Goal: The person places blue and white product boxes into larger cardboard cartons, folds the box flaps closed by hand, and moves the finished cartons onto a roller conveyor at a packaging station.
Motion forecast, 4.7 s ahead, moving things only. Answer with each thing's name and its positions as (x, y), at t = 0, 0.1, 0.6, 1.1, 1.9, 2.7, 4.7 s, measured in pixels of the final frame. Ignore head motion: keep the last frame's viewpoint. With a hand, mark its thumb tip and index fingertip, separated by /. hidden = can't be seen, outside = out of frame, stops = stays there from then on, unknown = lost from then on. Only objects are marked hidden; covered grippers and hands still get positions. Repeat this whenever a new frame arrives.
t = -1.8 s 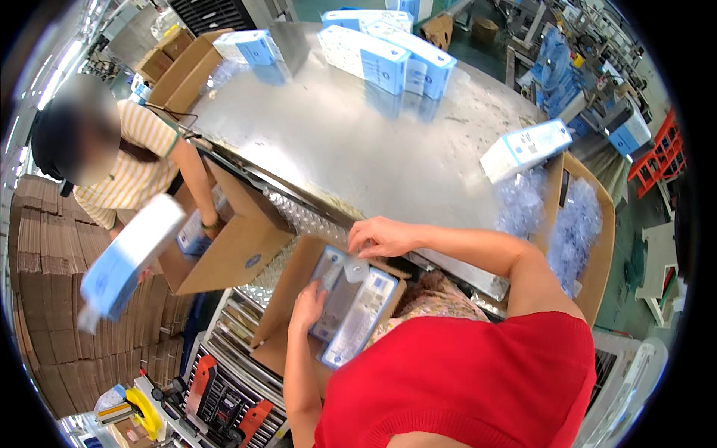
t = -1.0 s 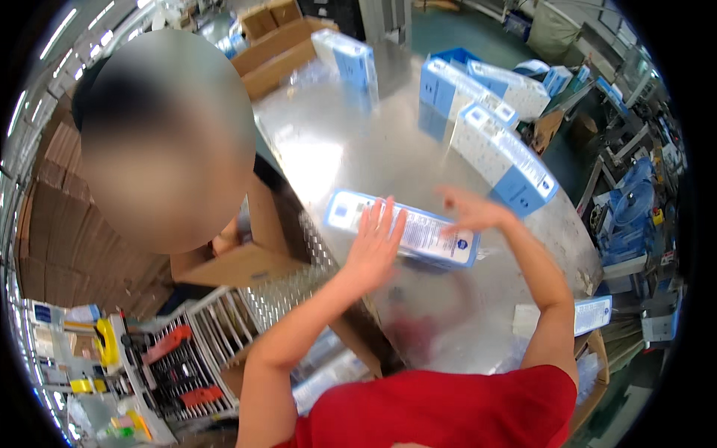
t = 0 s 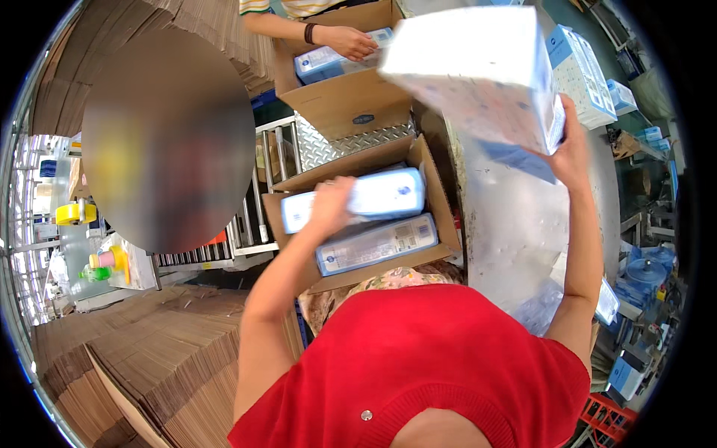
brown cardboard carton: (364, 218) (364, 218) (364, 218) (378, 220) (374, 206) (224, 178) hidden
brown cardboard carton: (123, 398) (123, 398) (123, 398) (123, 398) (123, 398) (123, 398) outside
blue and white product box: (353, 202) (364, 211) (350, 225) (350, 225) hidden hidden hidden
blue and white product box: (476, 84) (420, 89) (370, 178) (380, 180) hidden hidden hidden
left hand: (353, 212)/(354, 186) (369, 219)/(369, 192) (343, 229)/(323, 199) (373, 270)/(359, 230) (336, 208)/(311, 194) (207, 169)/(190, 164) unknown
right hand: (527, 145)/(544, 102) (485, 162)/(496, 105) (379, 182)/(365, 167) (418, 207)/(428, 177) (425, 187)/(431, 167) (256, 158)/(261, 133) (131, 287)/(65, 242)

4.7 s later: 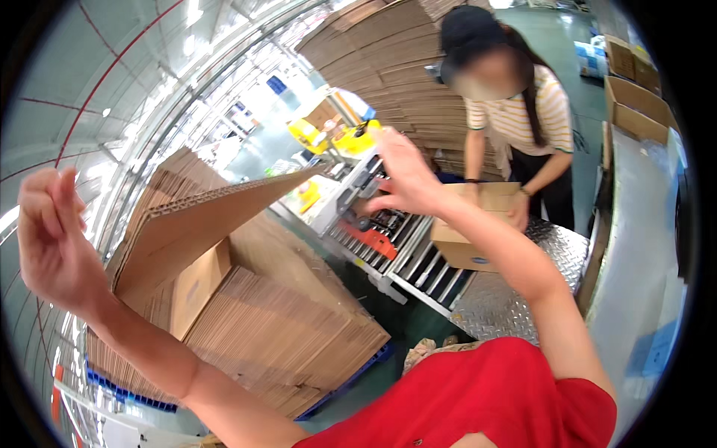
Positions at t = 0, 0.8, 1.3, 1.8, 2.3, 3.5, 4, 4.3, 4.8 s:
brown cardboard carton: (196, 230) (382, 129) (512, 268) (512, 272) (490, 262) (533, 291) (498, 283) (489, 284) (524, 317)
left hand: (93, 159)/(88, 208) (170, 48)/(187, 51) (459, 237)/(465, 232) (474, 240)/(466, 237) (449, 284)/(454, 262) (443, 287)/(446, 288) (480, 301)/(488, 272) (429, 258)/(435, 244) (468, 291)/(467, 288)
right hand: (378, 202)/(372, 137) (544, 155)/(576, 147) (559, 269)/(571, 259) (563, 282)/(569, 288) (484, 282)/(501, 289) (599, 301)/(596, 309) (529, 283)/(561, 273) (533, 316)/(566, 306) (621, 323)/(633, 323)

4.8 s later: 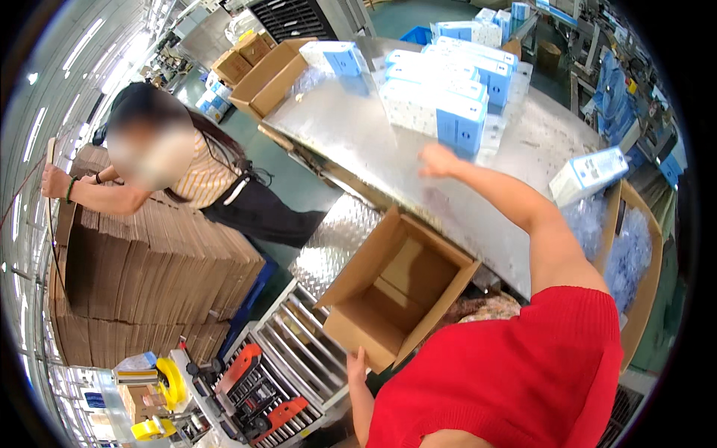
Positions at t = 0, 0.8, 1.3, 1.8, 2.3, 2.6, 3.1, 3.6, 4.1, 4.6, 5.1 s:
brown cardboard carton: (394, 289) (401, 309) stops
blue and white product box: (435, 112) (451, 179) (435, 228) (422, 306) (425, 310) (427, 301) (427, 301) (427, 301) hidden hidden hidden
blue and white product box: (437, 85) (422, 101) (436, 117) (346, 276) (398, 300) (411, 291) stops
blue and white product box: hidden (427, 86) (427, 86) (427, 86) (427, 86) (399, 124) (409, 144) (445, 193) (430, 316) stops
blue and white product box: hidden (460, 87) (460, 87) (460, 87) (460, 87) (460, 87) (460, 87) (421, 122) (385, 186) (383, 289) (388, 290)
left hand: (359, 351)/(355, 350) (440, 192)/(440, 163) (370, 273)/(342, 241) (423, 326)/(406, 301) (422, 315)/(413, 305) (421, 247)/(413, 232) (430, 150)/(428, 123) (435, 201)/(438, 170) (426, 308)/(414, 292) (422, 308)/(412, 308) (394, 324)/(381, 309)
right hand: (421, 179)/(423, 164) (420, 112)/(426, 87) (463, 133)/(458, 104) (415, 257)/(387, 228) (400, 289)/(396, 284) (400, 124)/(405, 98) (464, 164)/(442, 135) (439, 133)/(443, 105) (445, 198)/(421, 153) (404, 288)/(375, 280) (416, 300)/(396, 287)

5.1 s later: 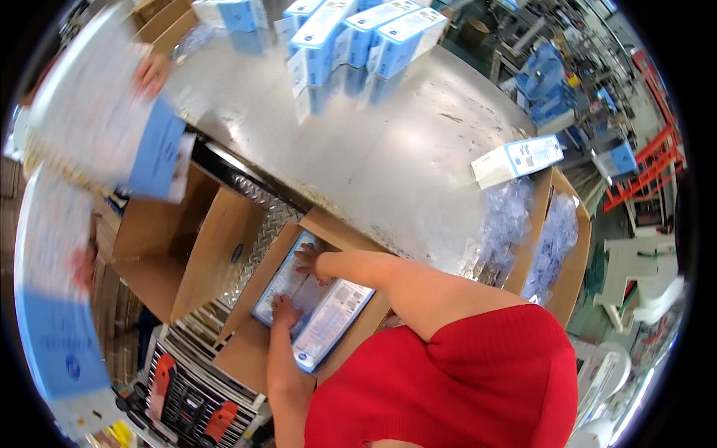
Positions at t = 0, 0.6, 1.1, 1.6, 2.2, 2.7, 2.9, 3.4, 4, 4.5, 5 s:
brown cardboard carton: (303, 308) (303, 308) (303, 308) (303, 308) (303, 308) (303, 308) (303, 308) (303, 308) (303, 308) (281, 310) (273, 322)
blue and white product box: (287, 278) (285, 276) (286, 277) (298, 263) (298, 263) (298, 263) (298, 263) hidden hidden hidden hidden
blue and white product box: (409, 39) (409, 39) (409, 39) (414, 42) (380, 124) (403, 119) (393, 116) (292, 116) (275, 275) (247, 319) (247, 319)
blue and white product box: (375, 28) (375, 28) (375, 28) (375, 28) (356, 27) (292, 94) (277, 113) (273, 399) outside stops
small clear plastic piece: hidden (489, 200) (390, 217) hidden hidden hidden hidden hidden hidden hidden hidden
left hand: (300, 311)/(283, 296) (306, 293)/(298, 285) (290, 293)/(284, 284) (286, 285)/(279, 275) (331, 82)/(319, 58) (293, 152)/(273, 103) (287, 136)/(264, 100) (301, 309)/(271, 280) (302, 345)/(268, 339) (299, 356)/(255, 348) (323, 371)/(301, 349)
right hand: (320, 286)/(295, 273) (485, 203)/(484, 198) (388, 215)/(379, 211) (398, 70)/(387, 58) (388, 151)/(357, 112) (412, 136)/(401, 99) (408, 130)/(402, 96) (369, 160)/(353, 101) (278, 281)/(253, 280) (256, 299)/(237, 285) (285, 300)/(274, 286)

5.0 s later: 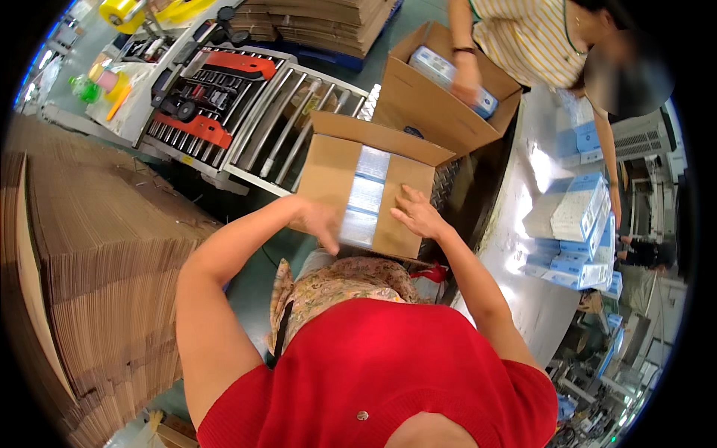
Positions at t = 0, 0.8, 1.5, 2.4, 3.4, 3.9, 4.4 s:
brown cardboard carton: (367, 190) (345, 154) (249, 89) (164, 93) (164, 93) hidden hidden
brown cardboard carton: (39, 280) (39, 280) (39, 280) (28, 291) (32, 283) hidden hidden
left hand: (334, 247)/(336, 219) (309, 121)/(306, 106) (267, 73)/(256, 58) (47, 271)/(35, 266) (39, 220)/(37, 220) unknown
right hand: (405, 203)/(408, 191) (396, 172)/(416, 162) (293, 87)/(314, 73) (327, 114)/(326, 113) (375, 105)/(370, 104) (385, 101)/(382, 94) (530, 76)/(557, 68)

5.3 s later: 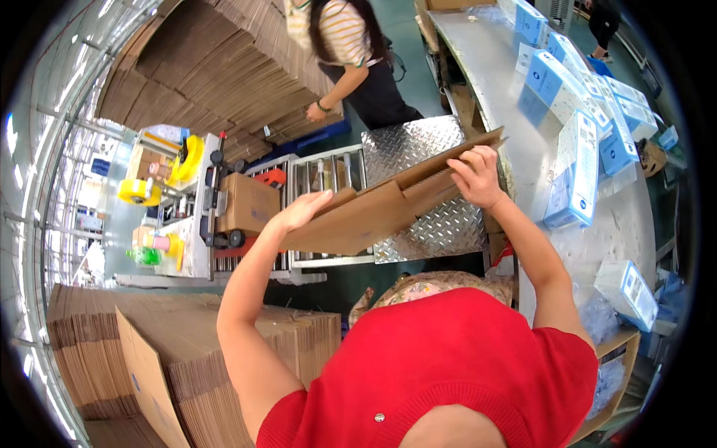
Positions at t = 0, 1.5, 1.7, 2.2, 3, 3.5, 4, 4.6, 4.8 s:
brown cardboard carton: (387, 204) (423, 208) (415, 204) (397, 193) (417, 218) (418, 201) stops
blue and white product box: (574, 168) (574, 168) (574, 168) (574, 168) (564, 179) (545, 195) (470, 165) (416, 267) (441, 265)
blue and white product box: (560, 90) (560, 90) (560, 90) (560, 90) (560, 90) (537, 97) (546, 142) (419, 191) (416, 226)
left hand: (332, 195)/(334, 201) (357, 234)/(355, 238) (347, 251)/(350, 246) (373, 216)/(347, 189) (332, 258)/(312, 238) (546, 204)/(559, 171) (447, 161)/(454, 118) (427, 266)/(422, 241) (424, 270)/(422, 245)
right hand: (456, 171)/(455, 161) (503, 164)/(508, 161) (505, 163)/(503, 169) (431, 162)/(445, 133) (559, 168)/(589, 144) (555, 119)/(567, 91) (576, 175)/(572, 137) (463, 199)/(459, 149) (428, 222)/(408, 203)

